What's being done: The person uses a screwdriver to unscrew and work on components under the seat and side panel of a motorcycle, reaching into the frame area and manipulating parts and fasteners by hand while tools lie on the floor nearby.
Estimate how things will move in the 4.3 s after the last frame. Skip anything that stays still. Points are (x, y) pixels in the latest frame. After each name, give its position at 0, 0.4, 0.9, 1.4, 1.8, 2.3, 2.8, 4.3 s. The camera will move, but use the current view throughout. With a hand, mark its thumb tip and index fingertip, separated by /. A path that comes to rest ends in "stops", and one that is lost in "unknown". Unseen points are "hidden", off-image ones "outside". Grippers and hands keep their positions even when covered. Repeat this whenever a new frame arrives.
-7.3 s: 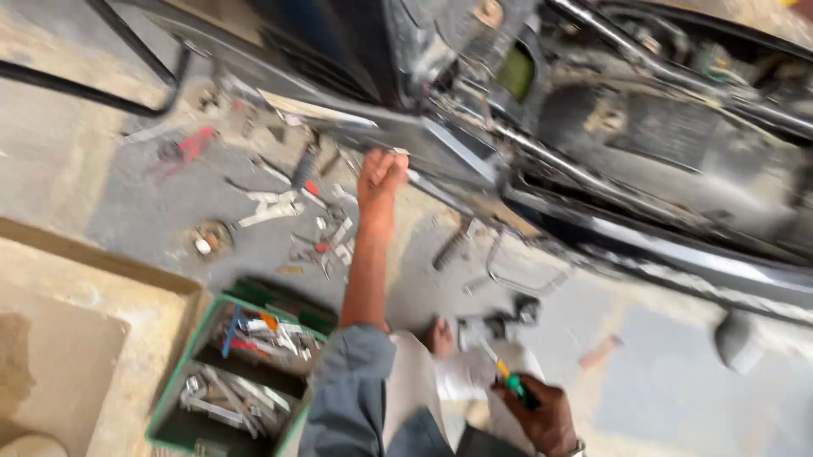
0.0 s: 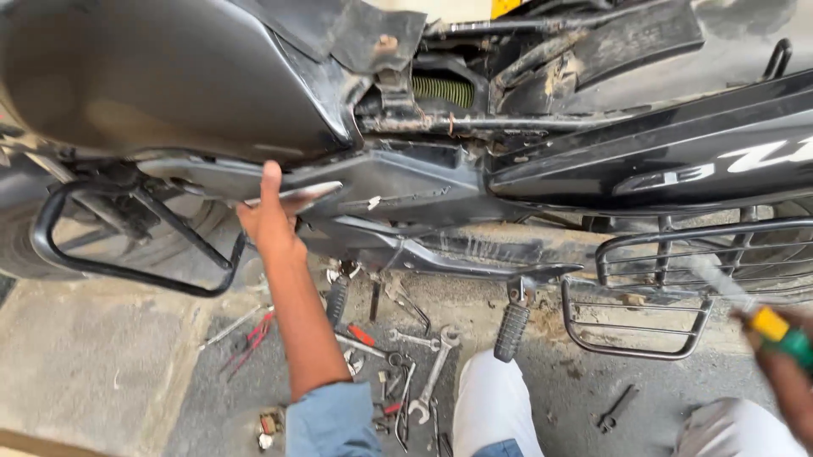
green and yellow screwdriver: (767, 322) (595, 220) (559, 264) (369, 154) (360, 134) (358, 146) (374, 142) (414, 250)
black motorcycle side panel: (349, 188) (342, 182) (343, 187) (323, 208) (319, 203) (312, 194) (326, 183) (347, 387)
left hand: (270, 162)/(251, 168) (285, 151)/(291, 153) (294, 176)/(259, 192) (286, 173)/(271, 194) (290, 168)/(269, 194) (285, 169)/(265, 187) (284, 174)/(251, 179) (275, 371)/(264, 372)
right hand: (775, 323)/(769, 312) (609, 244)/(619, 216) (569, 284)/(571, 255) (406, 177)/(409, 161) (398, 158)/(399, 151) (393, 164)/(395, 147) (406, 159)/(406, 137) (453, 280)/(465, 263)

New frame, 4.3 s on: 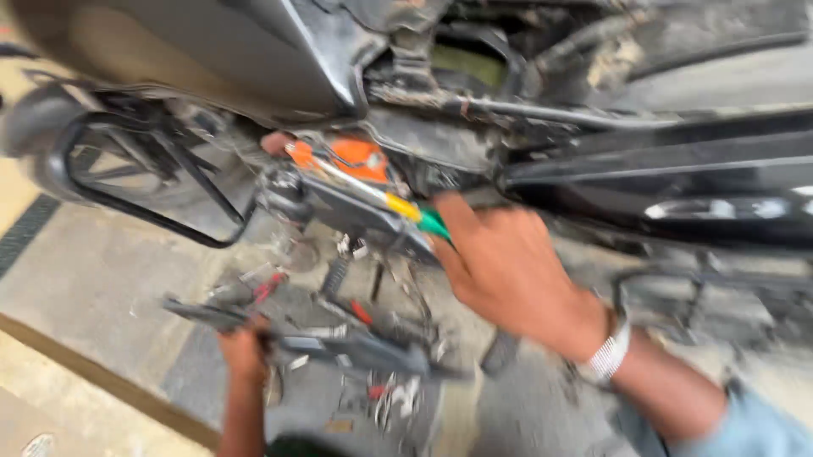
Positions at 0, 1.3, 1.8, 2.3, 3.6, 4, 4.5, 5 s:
green and yellow screwdriver: (403, 207) (431, 320) (467, 353) hidden hidden hidden hidden hidden
black motorcycle side panel: (318, 345) (336, 300) (207, 334) stops
left hand: (260, 319)/(250, 318) (321, 325)/(280, 354) unknown
right hand: (439, 249)/(456, 232) (466, 333)/(465, 305) unknown

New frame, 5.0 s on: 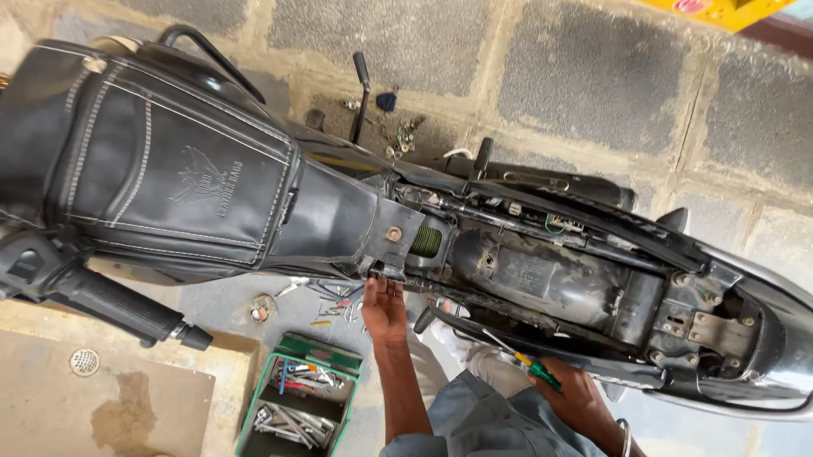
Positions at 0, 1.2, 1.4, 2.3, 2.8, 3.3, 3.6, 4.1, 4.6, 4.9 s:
green and yellow screwdriver: (525, 361) (425, 250) (418, 242) (402, 228) (412, 233) (406, 238) (393, 233) (394, 238) (395, 235) (392, 227)
left hand: (372, 279)/(373, 276) (386, 244)/(383, 242) (385, 240)/(380, 236) (379, 232)/(378, 228) (376, 229)/(377, 229) (386, 234)/(382, 236) (384, 237)/(382, 237) (385, 239)/(385, 239) stops
right hand: (532, 377)/(538, 369) (433, 265)/(430, 242) (432, 257)/(427, 237) (421, 246)/(407, 222) (431, 261)/(416, 231) (426, 260)/(410, 237) (410, 255)/(396, 228) (409, 259)/(399, 234) (411, 260)/(399, 232) (409, 247)/(399, 226)

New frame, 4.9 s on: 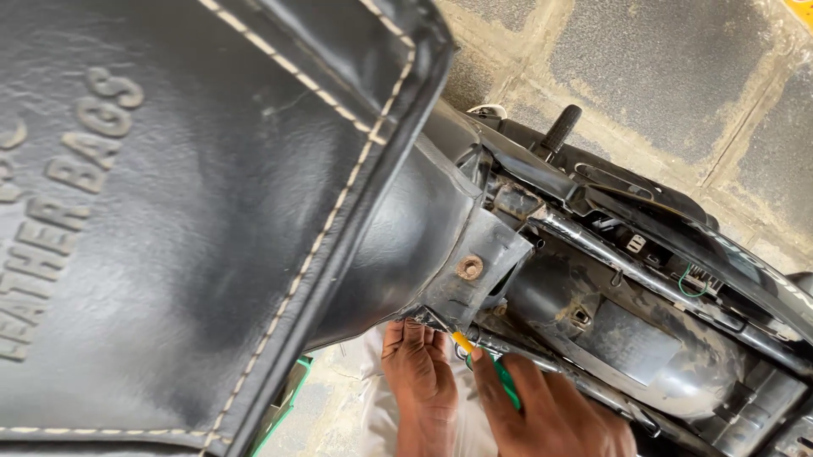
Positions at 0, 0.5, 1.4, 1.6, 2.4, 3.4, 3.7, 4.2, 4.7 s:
green and yellow screwdriver: (466, 345) (455, 333) (487, 362) (488, 367) (495, 367) (487, 353) (487, 348) (473, 346) (469, 343)
left hand: (411, 313)/(411, 313) (412, 317)/(409, 309) (410, 315)/(410, 322) (408, 318)/(403, 323) (398, 319)/(392, 316) (392, 299)/(383, 307) (390, 298)/(385, 306) (385, 298)/(378, 297) (387, 298)/(374, 298)
right hand: (504, 404)/(484, 350) (494, 383)/(472, 339) (529, 397)/(511, 367) (527, 402)/(515, 376) (527, 394)/(527, 368) (519, 375)/(522, 353) (518, 375)/(521, 352) (508, 396)/(512, 356) (500, 387)/(501, 353)

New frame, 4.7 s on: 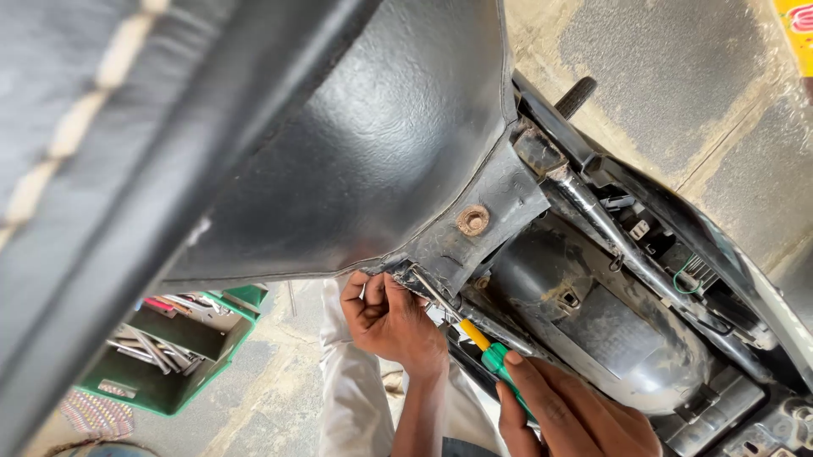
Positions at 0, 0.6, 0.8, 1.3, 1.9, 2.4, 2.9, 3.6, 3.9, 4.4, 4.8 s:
green and yellow screwdriver: (478, 338) (479, 342) (475, 336) (451, 315) (468, 324) (463, 318) (455, 323) (425, 325) (409, 307) (412, 296) (406, 305)
left hand: (387, 276)/(372, 275) (394, 276)/(369, 286) (394, 276)/(374, 286) (397, 280)/(396, 295) (444, 306)/(433, 303) (412, 285)/(412, 288) (420, 290)/(422, 289) (395, 283)/(400, 268) (370, 324)/(375, 299) (407, 265)/(443, 279) (415, 264)/(451, 276)
right hand: (506, 391)/(515, 354) (509, 393)/(516, 360) (502, 389)/(507, 355) (491, 372)/(482, 325) (500, 380)/(491, 335) (503, 383)/(493, 337) (492, 393)/(488, 341) (449, 362)/(487, 386) (428, 330)/(475, 359) (431, 323)/(472, 343) (416, 346)/(449, 321)

